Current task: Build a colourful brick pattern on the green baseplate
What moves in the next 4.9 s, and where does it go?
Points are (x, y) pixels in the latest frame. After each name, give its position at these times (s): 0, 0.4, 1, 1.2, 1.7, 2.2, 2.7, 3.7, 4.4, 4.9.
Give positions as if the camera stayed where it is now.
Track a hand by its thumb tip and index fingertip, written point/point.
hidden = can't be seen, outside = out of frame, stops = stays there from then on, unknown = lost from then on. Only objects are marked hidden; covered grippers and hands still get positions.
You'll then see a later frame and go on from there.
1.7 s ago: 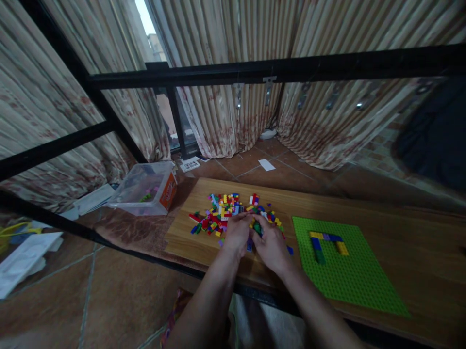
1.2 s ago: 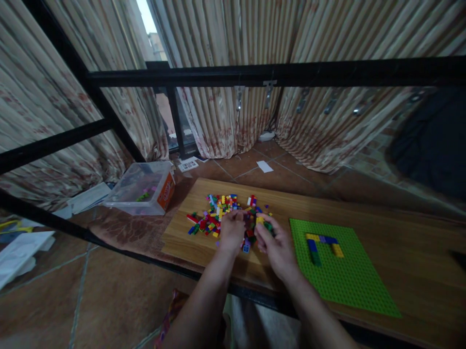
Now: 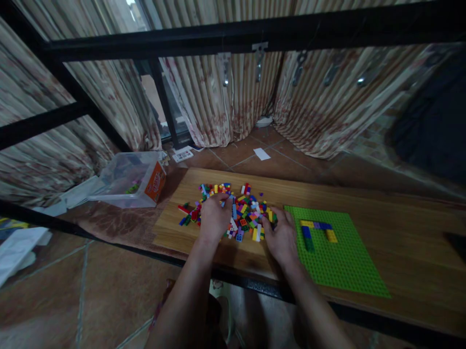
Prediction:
left hand: (229, 200)/(231, 198) (232, 207)/(238, 203) (244, 205)/(245, 210) (254, 211)/(253, 208) (255, 206)/(252, 205) (255, 209)/(252, 209) (255, 212)/(254, 206) (251, 210)/(253, 201) (245, 207)/(249, 200) (244, 205)/(248, 202)
right hand: (265, 217)/(269, 208) (260, 217)/(262, 206) (257, 216)/(253, 211) (257, 212)/(254, 204) (256, 201)/(250, 195) (260, 201)/(250, 201) (265, 194)/(256, 200) (257, 195)/(254, 205) (246, 199)/(245, 203) (255, 197)/(251, 205)

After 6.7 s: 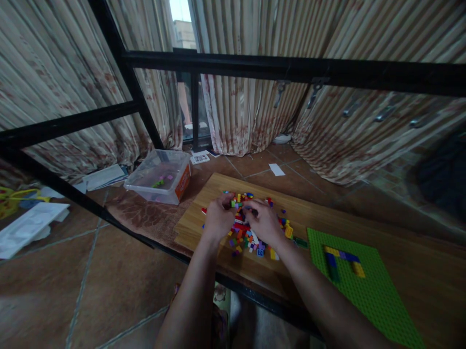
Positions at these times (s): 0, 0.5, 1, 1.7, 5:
left hand: (235, 211)/(238, 196) (252, 206)/(246, 200) (249, 206)/(247, 202) (229, 221)/(234, 213) (409, 264)/(388, 270)
right hand: (243, 210)/(239, 206) (251, 201)/(249, 202) (250, 199)/(249, 204) (265, 218)/(260, 216) (357, 284)/(349, 279)

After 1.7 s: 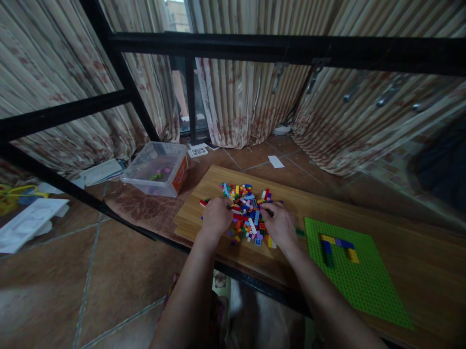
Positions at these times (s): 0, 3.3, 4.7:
left hand: (228, 213)/(232, 204) (402, 248)/(382, 254) (335, 259)/(329, 267)
right hand: (263, 209)/(258, 207) (351, 269)/(344, 265) (349, 266)/(342, 268)

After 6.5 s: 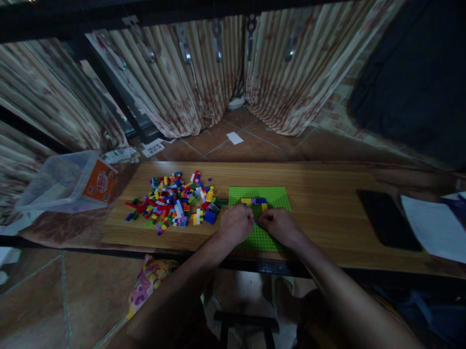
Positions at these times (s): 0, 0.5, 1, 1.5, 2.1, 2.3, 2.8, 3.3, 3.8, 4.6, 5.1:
blue brick: (210, 215) (210, 215) hidden hidden (235, 210) (246, 211) (259, 220) (266, 219) (261, 221) stops
left hand: (249, 218)/(253, 221) (248, 217)/(250, 220) (213, 210)/(208, 208) (211, 213)/(209, 205) (235, 217)/(243, 199) (246, 220)/(254, 198) (257, 224)/(266, 199) (250, 223)/(260, 213) (252, 224)/(262, 214) (253, 223)/(262, 206) (255, 221)/(263, 205)
right hand: (261, 220)/(259, 227) (258, 219)/(260, 228) (270, 200)/(271, 208) (271, 199)/(271, 207) (270, 200)/(268, 204) (271, 201)/(269, 205) (258, 215)/(256, 211) (268, 219)/(266, 218) (266, 220)/(262, 221) (266, 223)/(259, 220) (267, 222)/(261, 217)

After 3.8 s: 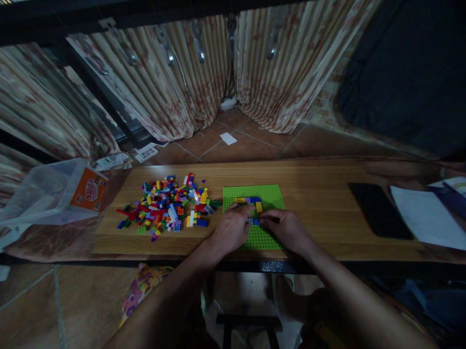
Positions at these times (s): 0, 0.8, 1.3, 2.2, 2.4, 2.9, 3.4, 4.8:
left hand: (248, 224)/(257, 213) (248, 223)/(257, 206) (251, 221)/(257, 205) (252, 222)/(257, 227) (251, 224)/(255, 230) (255, 226)/(259, 225) (256, 234)/(261, 223) (193, 206)/(195, 201)
right hand: (261, 219)/(258, 220) (261, 222)/(254, 220) (262, 221)/(256, 217) (265, 217)/(261, 222) (265, 217)/(261, 222) (264, 219)/(263, 225) (265, 220)/(263, 224) (257, 209)/(255, 213)

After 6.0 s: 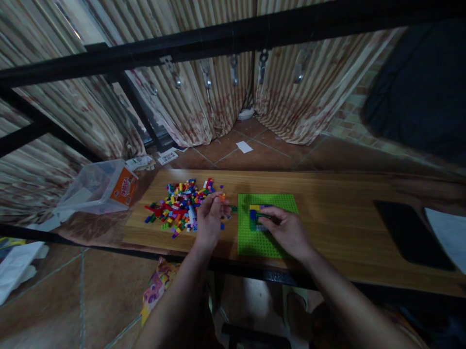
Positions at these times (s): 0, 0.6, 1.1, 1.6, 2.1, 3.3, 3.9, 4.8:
small orange brick: (222, 198) (223, 206) (248, 214) (279, 214) (276, 220) stops
left hand: (222, 197)/(224, 195) (221, 200)/(225, 199) (247, 211)/(248, 206) (261, 224)/(263, 215) (271, 232)/(271, 215) (273, 236)/(274, 217) (271, 246)/(279, 223) (268, 244)/(276, 223)
right hand: (261, 218)/(258, 212) (235, 228)/(229, 221) (247, 218)/(242, 211) (280, 217)/(276, 214) (276, 222)/(274, 222) (280, 221)/(277, 224) stops

